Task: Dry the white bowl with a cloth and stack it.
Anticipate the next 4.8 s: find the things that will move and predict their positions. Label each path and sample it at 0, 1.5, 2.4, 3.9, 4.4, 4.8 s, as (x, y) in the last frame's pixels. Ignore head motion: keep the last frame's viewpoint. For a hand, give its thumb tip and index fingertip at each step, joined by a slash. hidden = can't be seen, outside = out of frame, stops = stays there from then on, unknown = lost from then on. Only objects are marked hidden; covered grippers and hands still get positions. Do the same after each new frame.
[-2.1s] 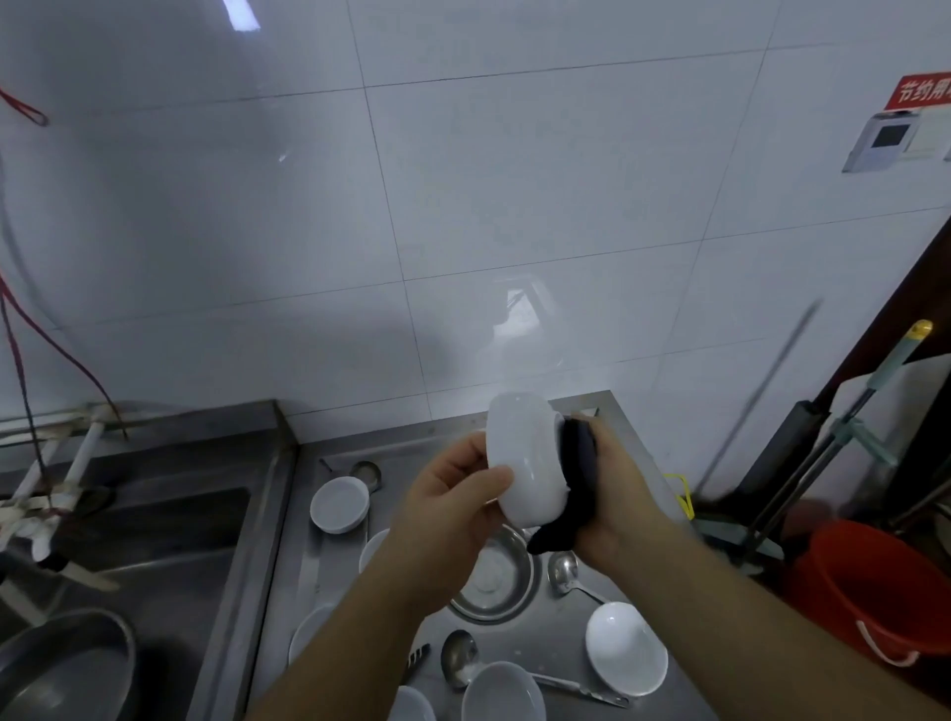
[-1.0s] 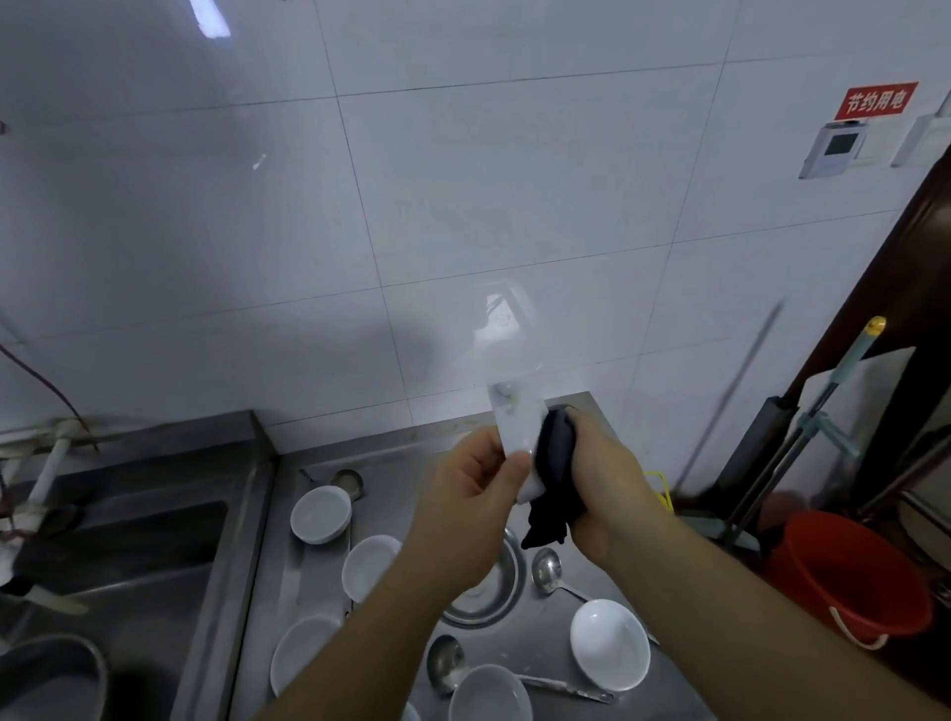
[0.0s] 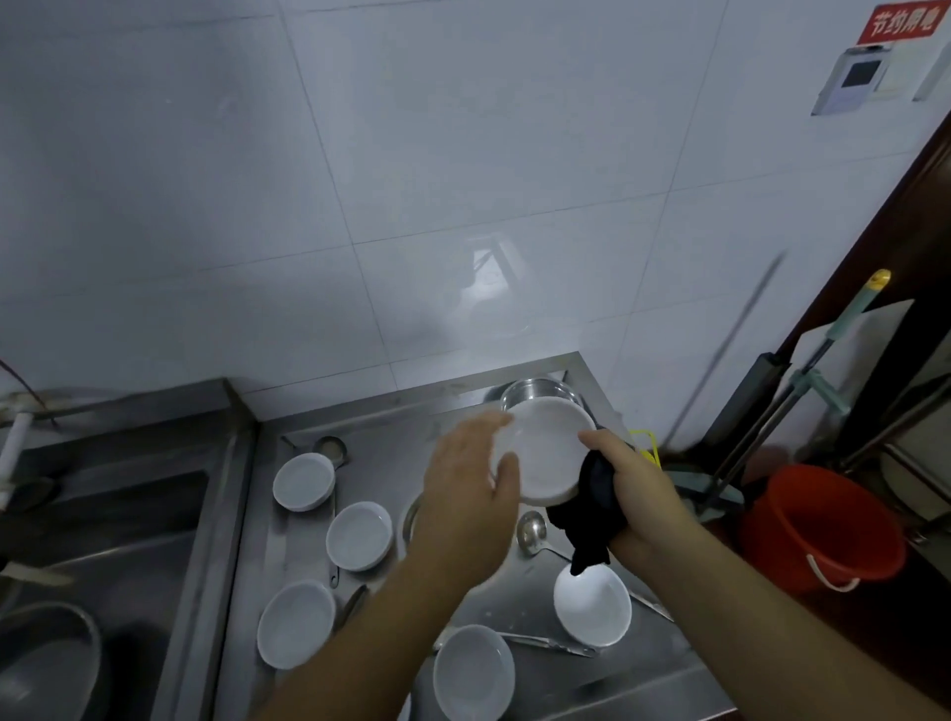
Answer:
dark cloth with purple patch: (591, 511) (623, 494) (646, 550) (402, 525) (398, 545) (398, 549)
white bowl: (542, 450) (583, 484) stops
white bowl: (593, 607) (593, 607) (593, 602) (370, 508) (352, 495) (337, 527)
left hand: (506, 449)/(511, 416) (551, 491)/(562, 492) (554, 598)/(553, 584) (359, 487)/(425, 477) (355, 475)/(388, 463) (334, 519)/(381, 470)
right hand: (572, 438)/(565, 444) (615, 486)/(624, 486) (630, 546)/(638, 540) (407, 512)/(380, 477) (378, 479)/(388, 515) (372, 485)/(342, 518)

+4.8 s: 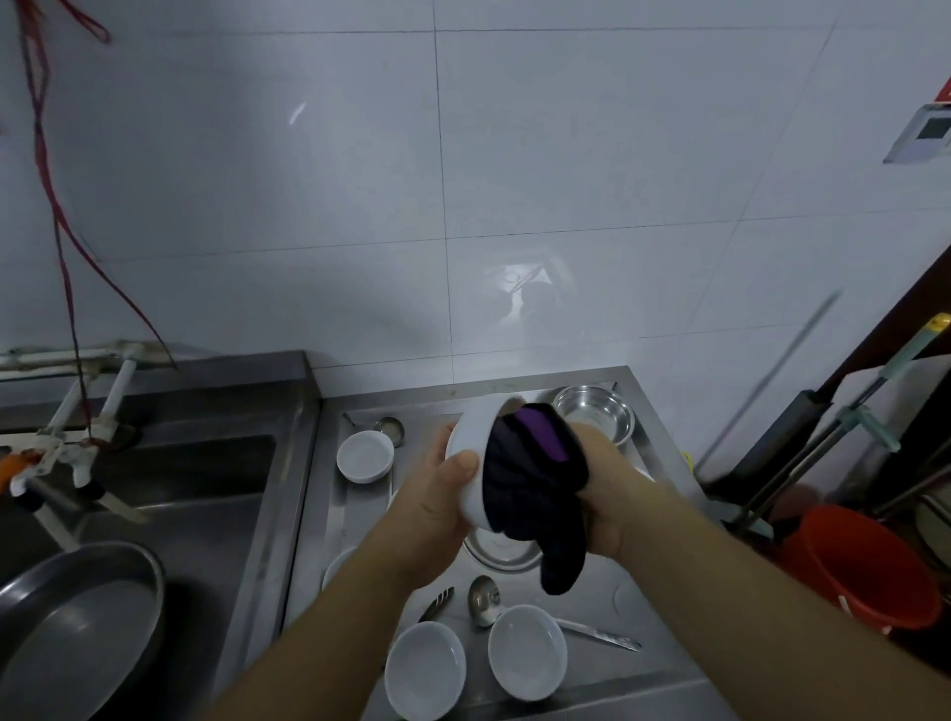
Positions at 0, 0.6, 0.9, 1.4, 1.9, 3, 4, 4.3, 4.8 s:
dark cloth with purple patch: (535, 485) (510, 473) (546, 523) (555, 496) (555, 518) (544, 415) (565, 475) (573, 444) (576, 466)
white bowl: (481, 461) (478, 453) (492, 471) (518, 471) (519, 463) (507, 453) (526, 436) (521, 438) (535, 431)
left hand: (493, 448)/(495, 428) (498, 436)/(480, 422) (511, 460)/(489, 442) (539, 480)/(507, 435) (536, 477)/(498, 416) (501, 437)/(514, 430) (500, 453)/(525, 425) (496, 409)/(520, 398) (526, 455)/(544, 416)
right hand: (512, 429)/(488, 453) (491, 462)/(494, 458) (501, 482)/(490, 489) (539, 433)/(517, 434) (552, 408)/(513, 427) (542, 403)/(536, 400) (567, 401)/(521, 409) (564, 371)/(528, 384) (566, 397)/(552, 405)

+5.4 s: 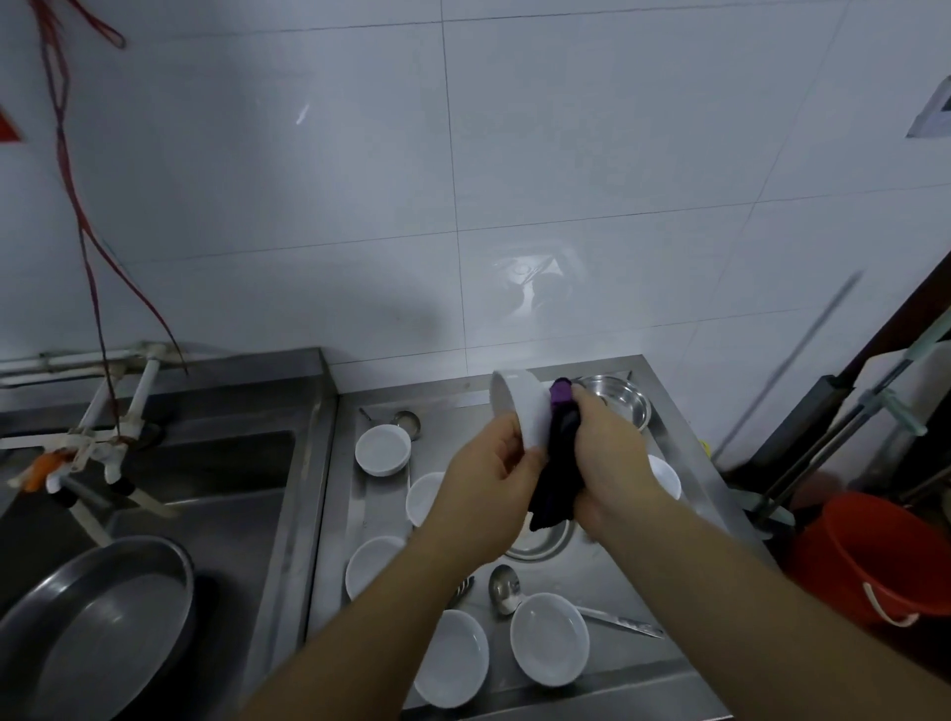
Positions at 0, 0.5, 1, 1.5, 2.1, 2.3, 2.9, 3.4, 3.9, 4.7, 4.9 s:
dark cloth with purple patch: (559, 458) (586, 465) (631, 491) (707, 513) (721, 491) (710, 479) (698, 482) (698, 488) (605, 570) (600, 605) (582, 564)
white bowl: (522, 416) (530, 429) (581, 439) (644, 476) (665, 474) (661, 471) (650, 477) stops
white bowl: (550, 639) (550, 639) (550, 639) (550, 639) (550, 639) (550, 639) (550, 639) (550, 639) (552, 635) (552, 615) (535, 578)
left hand: (541, 449)/(552, 438) (560, 463)/(555, 466) (532, 441)/(536, 436) (608, 475)/(613, 463) (635, 474)/(632, 471) (630, 471)/(633, 466) (620, 475)/(619, 473) (595, 527)/(585, 519) (526, 625)/(516, 613) (534, 613)/(535, 621) (521, 586)/(515, 587)
right hand: (558, 391)/(543, 393) (550, 409)/(560, 411) (620, 421)/(607, 431) (679, 474)/(683, 474) (699, 470)/(712, 460) (693, 466)/(703, 459) (683, 473)/(693, 465) (691, 502)/(694, 490) (594, 587)/(602, 572) (572, 580)/(593, 580) (574, 525)/(574, 527)

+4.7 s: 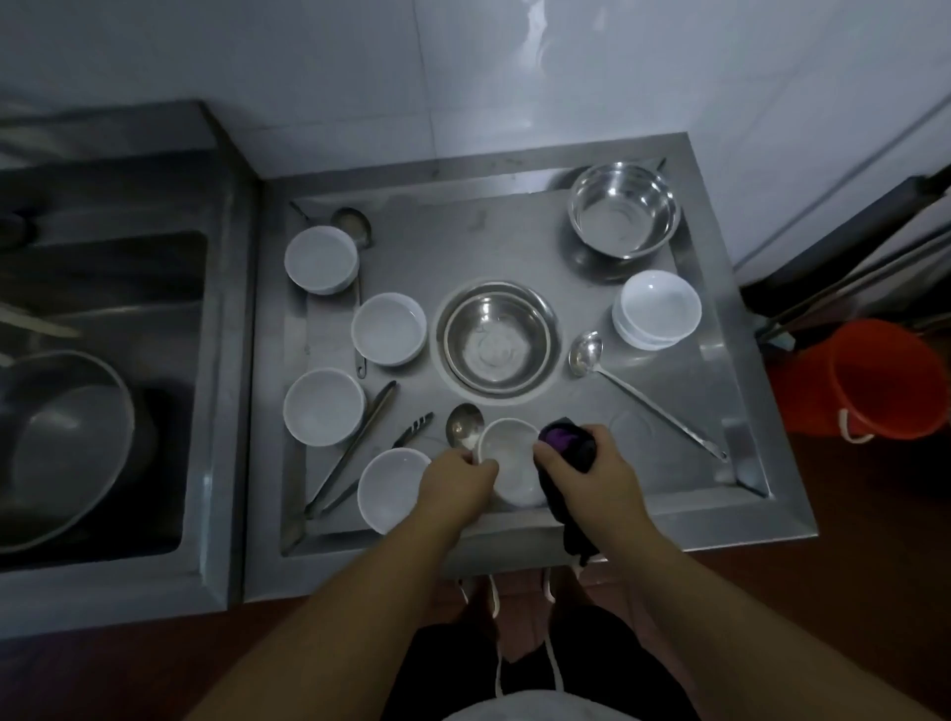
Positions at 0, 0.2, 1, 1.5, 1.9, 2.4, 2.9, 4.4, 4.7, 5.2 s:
dark cloth with purple patch: (566, 470) (549, 441) (325, 223) (262, 98) (342, 308) (309, 219) (347, 338) (426, 367) (256, 167) (300, 158)
white bowl: (513, 462) (495, 432) (336, 238) (264, 183) (219, 205) (197, 204) (203, 203) (300, 214) (322, 264) (293, 287)
left hand: (490, 465)/(492, 469) (474, 445)/(469, 442) (253, 203)/(371, 208) (134, 57)/(317, 117) (56, 139)/(272, 117) (32, 155)/(284, 115) (134, 175)/(233, 90) (162, 201)/(262, 178) (282, 255)/(310, 231) (230, 300)/(297, 266)
right hand: (537, 443)/(563, 441) (546, 394)/(547, 392) (338, 229)/(285, 120) (269, 161)/(201, 131) (267, 170)/(262, 232) (285, 124)/(263, 142) (237, 164)/(211, 233) (445, 201)/(400, 278) (172, 141)/(212, 54) (222, 67)/(236, 28)

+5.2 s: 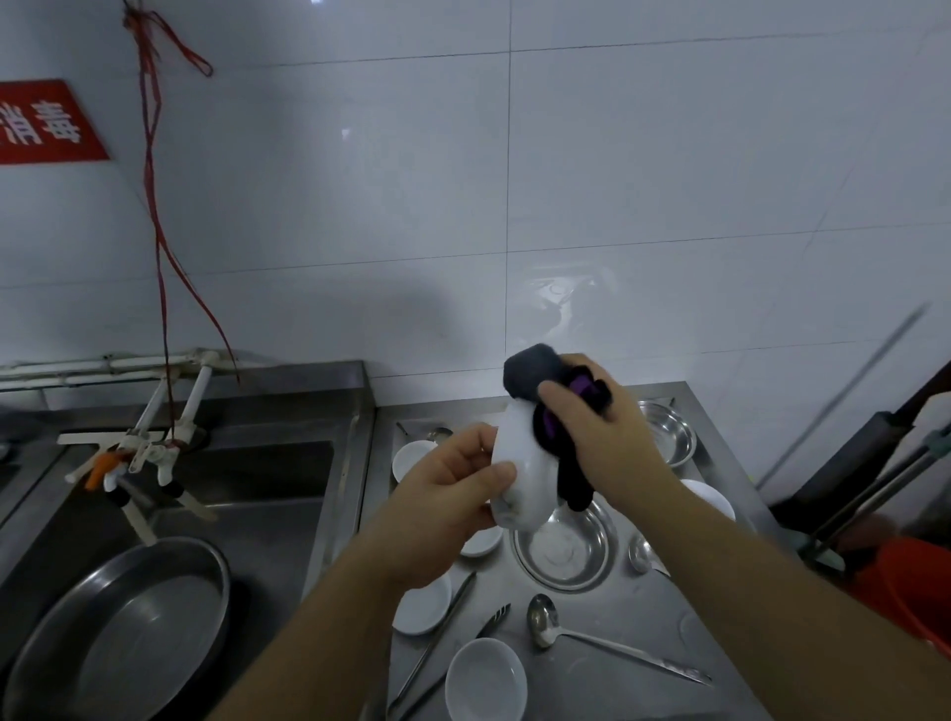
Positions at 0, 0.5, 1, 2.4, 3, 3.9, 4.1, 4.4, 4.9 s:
dark cloth with purple patch: (556, 413) (587, 462) (584, 467) (608, 525) (714, 553) (878, 527) (837, 508) (783, 502) (755, 505)
white bowl: (525, 464) (544, 414) (541, 424) (554, 480) (651, 505) (799, 510) (768, 501) (724, 496) (704, 497)
left hand: (505, 467)/(519, 455) (525, 436)/(539, 416) (509, 415)/(534, 400) (583, 528)/(580, 526) (603, 496)/(613, 482) (765, 506)/(745, 496) (734, 501)/(723, 496) (687, 494)/(685, 490) (672, 492)/(685, 479)
right hand: (542, 388)/(534, 374) (585, 378)/(538, 384) (580, 393)/(545, 399) (575, 467)/(583, 475) (689, 493)/(680, 498) (840, 512)/(863, 500) (810, 500)/(821, 486) (765, 497)/(773, 484) (741, 499)/(750, 490)

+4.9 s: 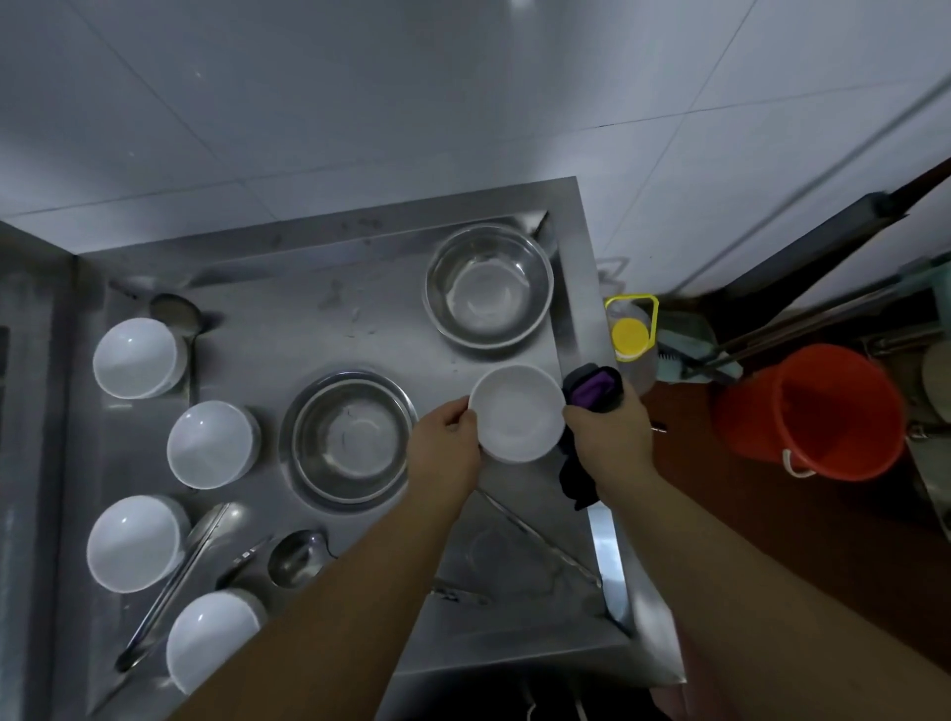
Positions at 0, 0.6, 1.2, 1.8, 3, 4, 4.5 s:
dark cloth with purple patch: (585, 425) (598, 448) (453, 633) (240, 654) (133, 703) outside outside
white bowl: (212, 638) (212, 638) (212, 638) (220, 647) (196, 648) outside outside
left hand: (471, 410)/(490, 393) (454, 466)/(454, 450) (341, 714)/(335, 660) (140, 689)/(159, 646) (119, 688)/(123, 694) unknown
right hand: (570, 414)/(587, 401) (581, 457)/(594, 447) (469, 663)/(441, 611) (254, 662)/(235, 618) (115, 669)/(133, 655) outside outside

